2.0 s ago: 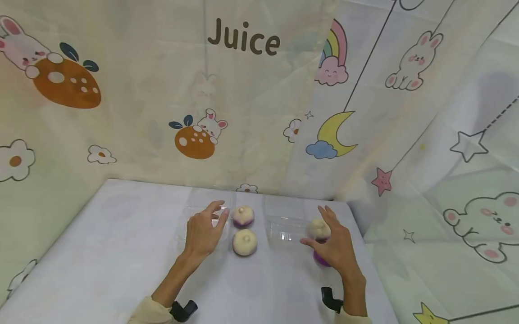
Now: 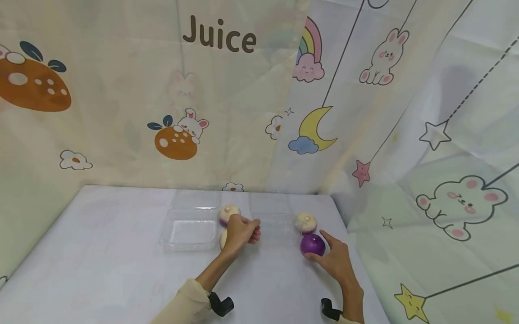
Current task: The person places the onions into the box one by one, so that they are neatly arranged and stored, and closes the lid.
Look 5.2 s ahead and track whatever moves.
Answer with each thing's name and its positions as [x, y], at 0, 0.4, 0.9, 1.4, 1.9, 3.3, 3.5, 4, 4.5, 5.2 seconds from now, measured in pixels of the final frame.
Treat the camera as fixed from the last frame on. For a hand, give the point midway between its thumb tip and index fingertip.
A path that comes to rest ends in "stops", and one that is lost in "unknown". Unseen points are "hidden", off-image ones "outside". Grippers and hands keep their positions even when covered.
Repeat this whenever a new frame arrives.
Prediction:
left hand: [260, 226] [260, 231] [261, 238] [262, 244] stops

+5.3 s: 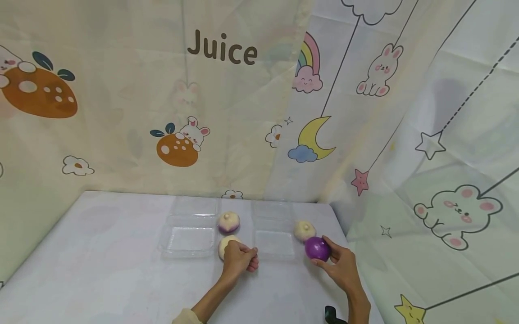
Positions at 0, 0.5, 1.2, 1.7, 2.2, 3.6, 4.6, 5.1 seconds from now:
purple onion: [317, 249] [310, 246] [302, 243] [296, 242] [291, 241] [281, 240] [275, 239] [273, 238]
right hand: [320, 249] [314, 247] [304, 244] [299, 244] [293, 243] [283, 241] [276, 240] [274, 240]

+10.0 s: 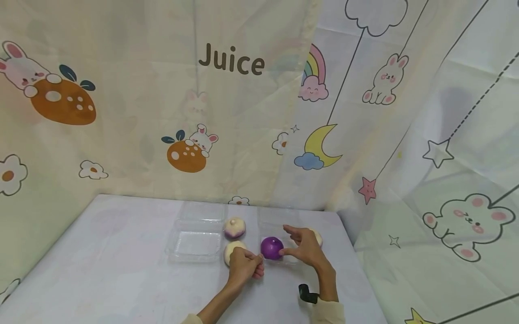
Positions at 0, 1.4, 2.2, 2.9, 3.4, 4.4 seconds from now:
right hand: [283, 240] [302, 232] [314, 233] [317, 236] [316, 238] [315, 241]

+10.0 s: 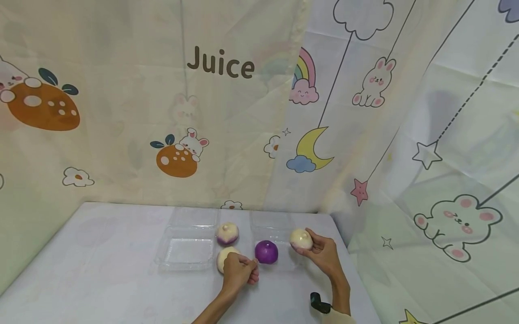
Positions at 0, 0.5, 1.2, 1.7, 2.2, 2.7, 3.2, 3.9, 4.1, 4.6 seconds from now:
white onion with purple base: [301, 240] [298, 241] [295, 242] [293, 244] [292, 245] [290, 247] stops
right hand: [304, 241] [302, 242] [299, 243] [297, 244] [294, 245] [293, 247] [291, 248] stops

